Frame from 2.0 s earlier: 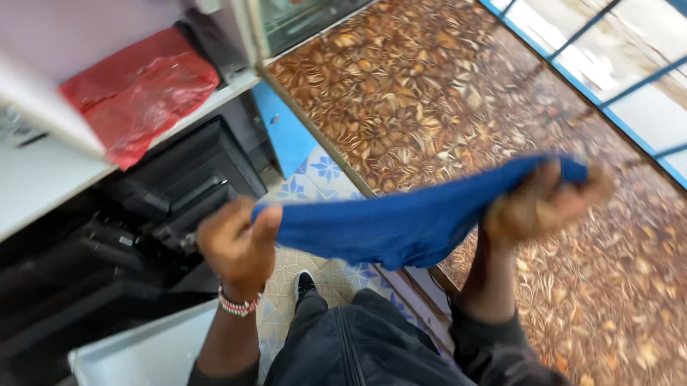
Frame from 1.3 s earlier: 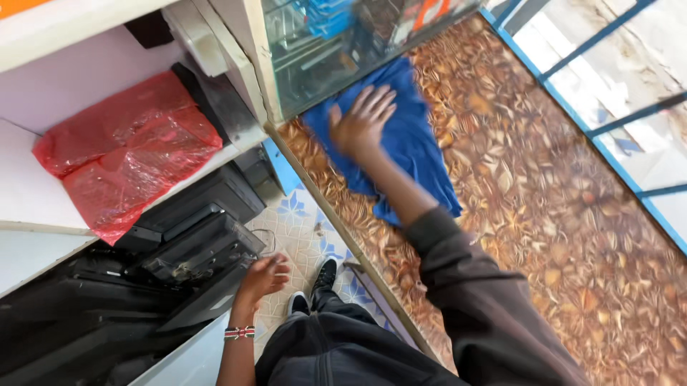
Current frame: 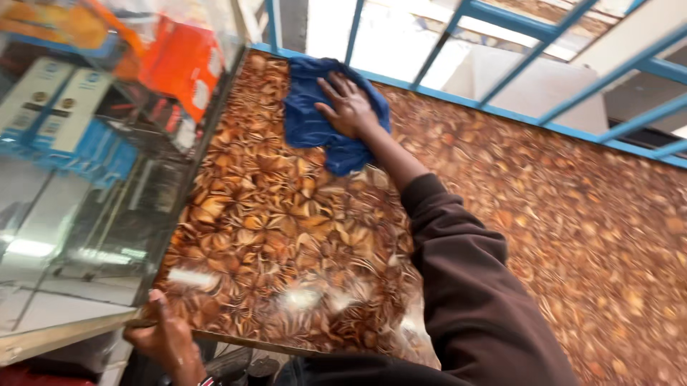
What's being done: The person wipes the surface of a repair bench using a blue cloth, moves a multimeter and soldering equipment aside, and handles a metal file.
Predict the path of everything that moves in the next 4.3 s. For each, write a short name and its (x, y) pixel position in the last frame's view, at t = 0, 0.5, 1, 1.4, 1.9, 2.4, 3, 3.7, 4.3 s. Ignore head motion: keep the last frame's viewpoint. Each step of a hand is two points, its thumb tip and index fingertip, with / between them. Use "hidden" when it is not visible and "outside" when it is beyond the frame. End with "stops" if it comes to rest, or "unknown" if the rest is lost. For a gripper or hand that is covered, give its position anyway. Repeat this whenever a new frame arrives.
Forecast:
blue cloth: (333, 116) (486, 156) (398, 197) (560, 190) (253, 263) (506, 283) (378, 302) (504, 281) (633, 216)
left hand: (154, 298)/(146, 323) (148, 296)/(137, 324) (139, 298)/(137, 318) (152, 282)/(164, 291) (148, 292)/(162, 272) (155, 311)/(164, 293) (402, 331)/(382, 291) (541, 283)/(513, 225) (673, 254)/(666, 210)
right hand: (315, 109)/(317, 81) (435, 120)/(467, 118) (393, 200)/(415, 163) (545, 160)/(583, 174) (189, 329)/(195, 268) (502, 291)/(521, 265) (364, 358)/(360, 319) outside/(674, 382) outside

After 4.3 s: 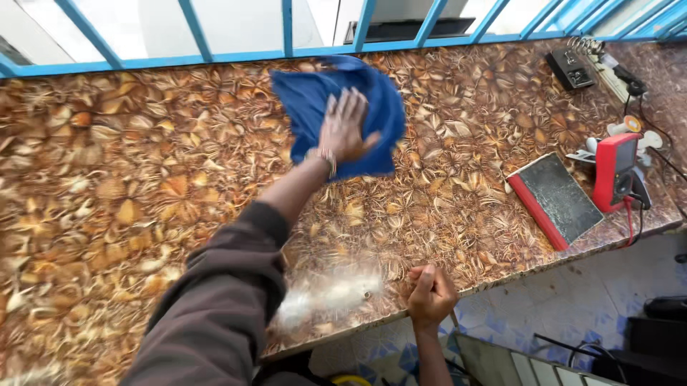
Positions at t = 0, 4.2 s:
dark notebook with red spine: (555, 199) (248, 338)
right hand: (433, 274)/(415, 277) (252, 348)/(267, 347)

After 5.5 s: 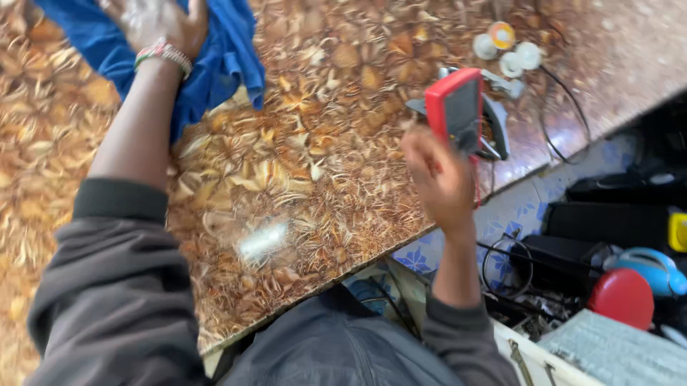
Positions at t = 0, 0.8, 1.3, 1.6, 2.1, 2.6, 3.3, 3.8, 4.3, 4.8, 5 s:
blue cloth: hidden (204, 109) (239, 142) (235, 139) (237, 138) stops
silver V-shaped stand leg: (496, 123) (496, 123) (460, 89) (453, 86) (465, 104) (569, 62) (490, 94) (522, 94) (478, 102) (525, 80) (538, 84)
dark gray V-shaped stand leg: (485, 145) (485, 145) (485, 145) (485, 145) (485, 145) (485, 145) (485, 145) (485, 145) (470, 108) (513, 91) (526, 97)
right hand: (416, 171)/(413, 159) (496, 106)/(499, 93) (455, 131)/(454, 113) (443, 134)/(439, 118) (428, 118)/(448, 127) (562, 75)/(528, 84) (469, 122)/(480, 102) (513, 118)/(487, 106) (460, 125)/(478, 115) (504, 99)/(482, 111) (513, 108)/(488, 113)

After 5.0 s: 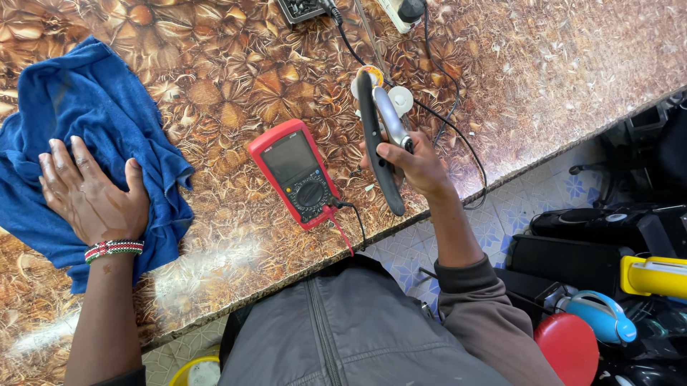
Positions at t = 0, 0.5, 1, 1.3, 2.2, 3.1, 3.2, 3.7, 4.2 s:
silver V-shaped stand leg: (398, 131) (404, 126) (388, 139) (385, 142) (390, 153) (349, 169) (348, 165) (346, 170) (378, 97)
dark gray V-shaped stand leg: (377, 145) (382, 145) (388, 152) (373, 139) stops
right hand: (380, 153)/(367, 155) (390, 155)/(376, 151) (378, 156)/(392, 158) (367, 170)/(387, 145) (379, 169)/(391, 164) (365, 186)/(357, 174) (360, 184)/(355, 170) (365, 173)/(348, 166) (374, 125)/(377, 117)

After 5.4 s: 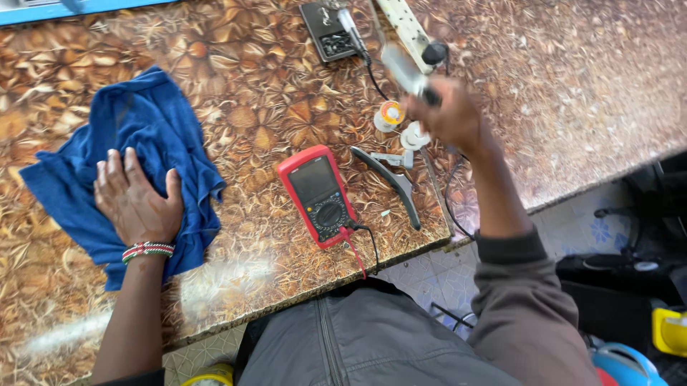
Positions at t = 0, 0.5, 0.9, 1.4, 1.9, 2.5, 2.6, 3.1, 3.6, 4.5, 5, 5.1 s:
silver V-shaped stand leg: (419, 86) (394, 180) (400, 181) (420, 67) (369, 79) (383, 86) stops
dark gray V-shaped stand leg: (395, 182) (380, 163) (387, 160) (398, 60) (362, 70) (380, 70) stops
small metal lock with slotted bar: (394, 159) (394, 159) (394, 159) (394, 159) (394, 159) (394, 159) (389, 155) (389, 177) (389, 177) (391, 164) (399, 164) (400, 168)
right hand: (403, 106)/(412, 91) (389, 198)/(405, 183) (402, 194)/(411, 178) (425, 89)/(414, 70) (375, 96)/(363, 69) (391, 163)/(386, 144) (393, 182)/(390, 158) (401, 159)/(400, 151) (425, 157)/(423, 150) (399, 176)/(395, 177) (408, 171)/(410, 182) (407, 173)/(412, 185)

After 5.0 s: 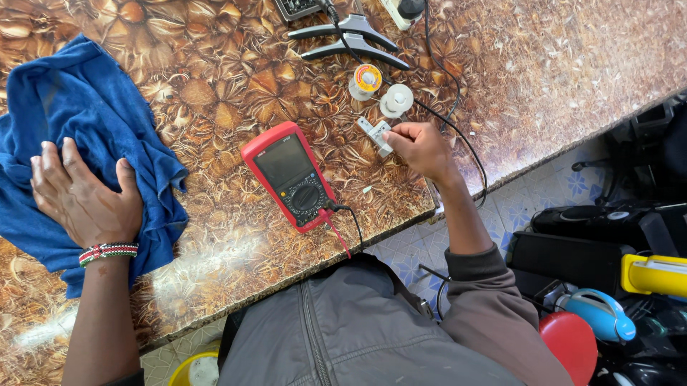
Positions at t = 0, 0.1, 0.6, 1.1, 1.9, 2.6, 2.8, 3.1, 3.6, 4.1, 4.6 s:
blue cloth: (84, 164) (85, 165) (85, 165) (84, 166) (84, 164) (88, 164) (87, 167) (146, 185) (94, 65) (181, 30) (207, 47)
red multimeter: (289, 176) (289, 176) (289, 176) (289, 176) (289, 176) (289, 176) (289, 176) (289, 175) (300, 178) (327, 197) (361, 224)
small metal lock with slotted bar: (376, 135) (377, 139) (374, 139) (366, 147) stops
left hand: (125, 169)/(70, 149) (125, 169)/(71, 149) (125, 169)/(71, 149) (124, 171)/(69, 150) (123, 169)/(68, 148) (125, 170)/(69, 149) (129, 170)/(70, 149) (213, 195)/(160, 159) (122, 8)/outside (235, 19)/outside (268, 54)/(243, 2)
right hand: (385, 142)/(388, 154) (385, 145)/(391, 157) (383, 149)/(387, 155) (368, 170)/(375, 148) (392, 156)/(394, 150) (363, 170)/(364, 161) (363, 170)/(363, 159) (288, 217)/(316, 136) (282, 214)/(320, 139) (311, 243)/(340, 159) (349, 261)/(384, 187)

